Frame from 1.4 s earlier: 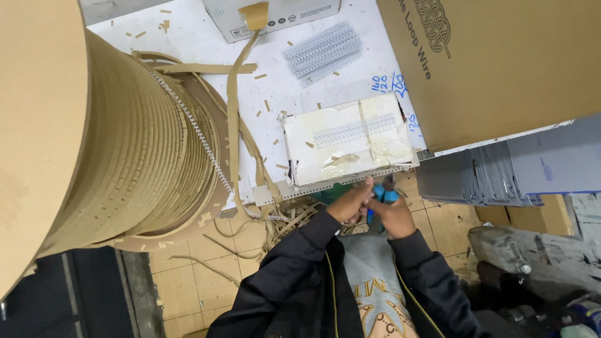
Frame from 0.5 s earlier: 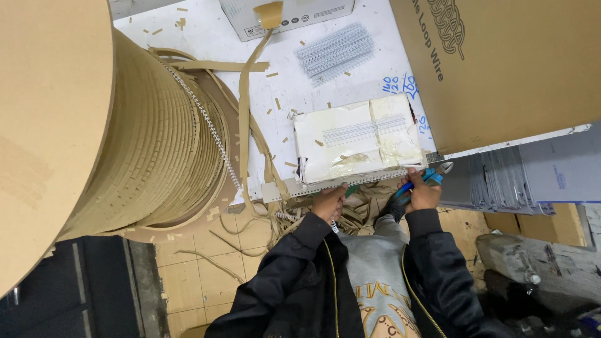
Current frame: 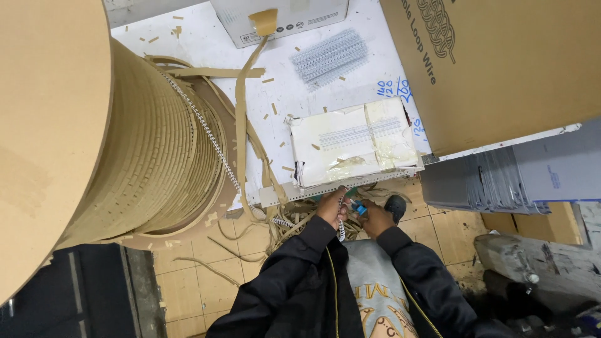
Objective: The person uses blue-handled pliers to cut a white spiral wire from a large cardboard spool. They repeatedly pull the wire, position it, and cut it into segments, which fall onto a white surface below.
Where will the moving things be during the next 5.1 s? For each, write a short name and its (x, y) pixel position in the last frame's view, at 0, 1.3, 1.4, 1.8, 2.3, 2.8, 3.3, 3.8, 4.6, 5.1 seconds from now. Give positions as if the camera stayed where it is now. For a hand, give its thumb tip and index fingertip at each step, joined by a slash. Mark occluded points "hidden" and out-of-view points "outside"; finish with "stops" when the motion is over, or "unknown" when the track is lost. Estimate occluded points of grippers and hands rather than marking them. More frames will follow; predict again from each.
blue-handled cutting pliers: (358, 207) (359, 201) (367, 201) (411, 184) (417, 188) (422, 157) (418, 155) (426, 151) (427, 155) (429, 159)
long white spiral wire strand: (341, 223) (345, 225) (344, 224) (348, 224) (346, 230) (334, 207) (336, 221) (338, 218) (335, 223) (334, 223)
cut white spiral wire segment: hidden hidden hidden (375, 183) (380, 189) (364, 153) (360, 146) stops
left hand: (345, 190)/(350, 192) (355, 183)/(349, 196) (354, 184)/(347, 195) (351, 187)/(346, 192) (355, 197)/(359, 192) (336, 164)/(340, 154) (327, 165)/(327, 150) (324, 167)/(325, 150) (325, 168)/(330, 155) (324, 171)/(334, 161)
right hand: (360, 216)/(363, 202) (356, 207)/(363, 214) (360, 206)/(366, 214) (400, 171)/(397, 181) (407, 175)/(407, 181) (408, 149)/(400, 145) (402, 148)/(396, 138) (409, 148)/(407, 137) (410, 151)/(411, 139) (411, 154)/(414, 141)

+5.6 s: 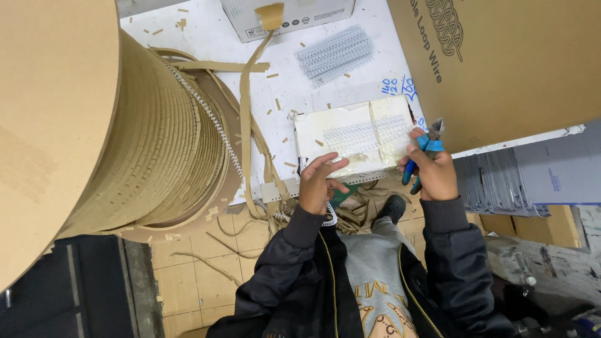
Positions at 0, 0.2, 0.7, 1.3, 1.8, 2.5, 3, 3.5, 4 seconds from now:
blue-handled cutting pliers: (425, 150) (427, 149) (427, 147) (436, 150) (441, 150) (439, 152) (427, 134) (413, 135) (422, 145)
right hand: (409, 145)/(412, 132) (411, 145)/(413, 131) (410, 144)/(410, 133) (419, 147)/(419, 140) (423, 146)/(424, 139) (422, 148)/(423, 140) (408, 134)/(408, 128) (409, 143)/(411, 131) (409, 151)/(411, 143)

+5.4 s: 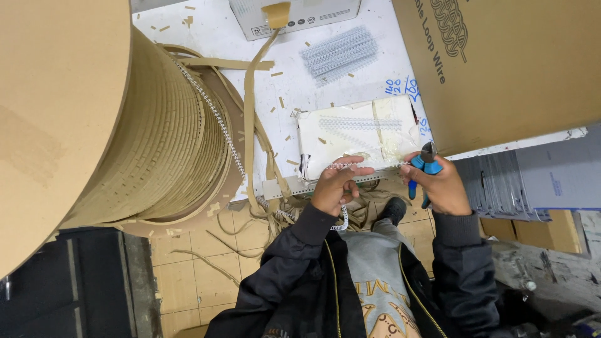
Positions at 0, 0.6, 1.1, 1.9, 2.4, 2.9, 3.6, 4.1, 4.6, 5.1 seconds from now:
blue-handled cutting pliers: (424, 168) (419, 180) (422, 187) (400, 203) (411, 207) (416, 221) (419, 227) (423, 224) (427, 219) (426, 217)
long white spiral wire strand: (345, 218) (346, 218) (293, 213) (293, 212) (295, 217) (295, 216) (304, 219) (304, 219) (305, 212) (305, 213)
cut white spiral wire segment: (364, 166) (353, 181) (372, 179) (434, 171) (444, 178) (405, 219) (385, 242) (392, 249) (403, 253) (410, 239)
cut white spiral wire segment: (362, 167) (348, 184) (363, 175) (366, 180) (375, 187) (355, 236) (375, 219) stops
left hand: (355, 168)/(362, 162) (378, 186)/(386, 163) (374, 183)/(378, 182) (373, 190)/(387, 184) (380, 209)/(388, 198) (364, 208)/(368, 202) (388, 215)/(396, 199) (389, 215)/(398, 201) (391, 215)/(394, 200) (384, 207)/(395, 211)
right hand: (398, 172)/(403, 160) (390, 186)/(394, 177) (392, 191)/(397, 184) (384, 202)/(391, 193) (398, 202)/(399, 196) (393, 222)/(391, 206) (398, 224)/(395, 219) (404, 219)/(404, 214) (404, 211)/(405, 209) (404, 208)/(403, 207)

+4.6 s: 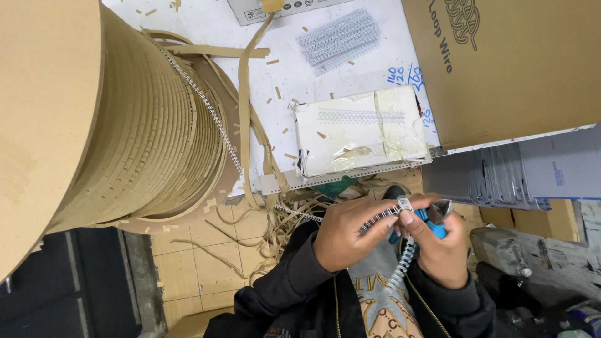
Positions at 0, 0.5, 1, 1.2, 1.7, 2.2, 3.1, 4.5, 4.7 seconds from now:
blue-handled cutting pliers: (429, 221) (428, 219) (399, 217) (383, 215) (385, 206) (386, 203) (416, 153) (392, 199) (381, 243)
long white spiral wire strand: (302, 215) (302, 216) (294, 210) (292, 211) (292, 211) (295, 212) (331, 194) (323, 207) (338, 224)
cut white spiral wire segment: (405, 258) (411, 246) (391, 239) (375, 235) (375, 234) (368, 218) (361, 124) (360, 117) (360, 117)
cut white spiral wire segment: (377, 219) (377, 221) (348, 220) (357, 214) (360, 215) (365, 216) (359, 120) (359, 112) (359, 112)
left hand: (393, 218)/(396, 202) (385, 210)/(396, 213) (346, 178)/(357, 188) (350, 180)/(366, 187) (360, 186)/(370, 185) (365, 191)/(374, 189) (327, 129)/(332, 126) (339, 158)/(352, 161) (360, 184)/(373, 204)
right hand: (406, 212)/(407, 210) (406, 209)/(405, 208) (387, 202)/(388, 200) (374, 199)/(374, 194) (367, 199)/(368, 193) (365, 193)/(367, 186) (416, 133)/(407, 128) (389, 189)/(379, 172) (372, 256)/(354, 249)

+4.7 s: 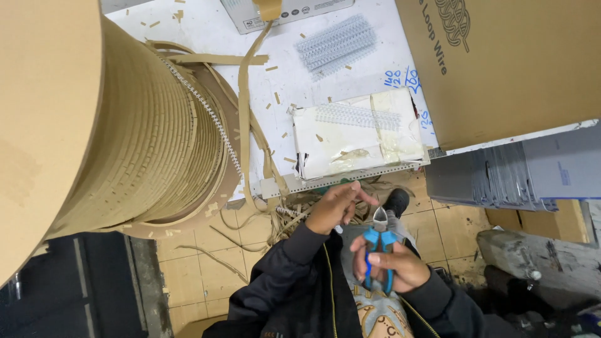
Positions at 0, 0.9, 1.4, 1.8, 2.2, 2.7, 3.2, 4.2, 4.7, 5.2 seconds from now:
blue-handled cutting pliers: (379, 242) (427, 174) (431, 173) (429, 175) (426, 185) (358, 188) (368, 196) (429, 187) (422, 159) (384, 167)
long white spiral wire strand: (336, 225) (359, 198) (345, 185) (343, 184) (344, 182) (341, 208) (347, 215) (286, 221) (298, 189) (278, 224)
cut white spiral wire segment: hidden hidden hidden hidden hidden hidden hidden (376, 183) (353, 117) (353, 117)
left hand: (356, 185)/(371, 204) (360, 209)/(359, 215) (342, 186)/(343, 199) (341, 185)/(346, 195) (341, 181)/(346, 193) (345, 185)/(348, 183) (354, 175)/(352, 188) (341, 185)/(346, 180) (312, 128)/(316, 117) (346, 188)/(357, 193)
right hand: (370, 255)/(353, 249) (414, 163)/(415, 167) (413, 163)/(417, 165) (413, 165)/(417, 166) (413, 171)/(410, 180) (357, 196)/(361, 184) (360, 199)/(368, 206) (408, 174)/(410, 177) (411, 146)/(399, 143) (368, 163)/(361, 148)

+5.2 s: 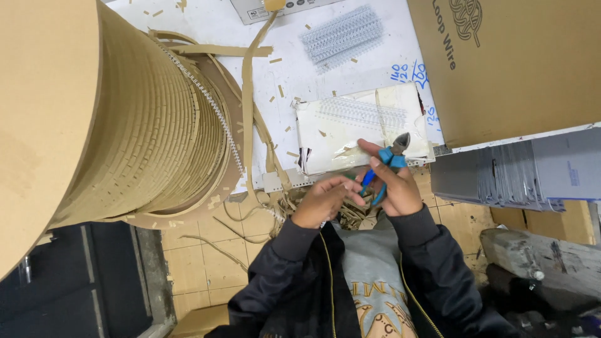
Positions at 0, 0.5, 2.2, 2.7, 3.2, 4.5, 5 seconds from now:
blue-handled cutting pliers: (389, 162) (359, 206) (357, 206) (350, 217) (343, 248) (426, 173) (426, 173)
long white spiral wire strand: (280, 216) (282, 228) hidden hidden (157, 302) (273, 220) (220, 217)
left hand: (349, 182)/(360, 188) (329, 197)/(338, 186) unknown
right hand: (373, 158)/(366, 143) (342, 225)/(344, 212) (344, 209)/(340, 210) (339, 226)/(336, 226) (334, 257)/(329, 257) (412, 159)/(416, 165) (413, 159)/(415, 162)

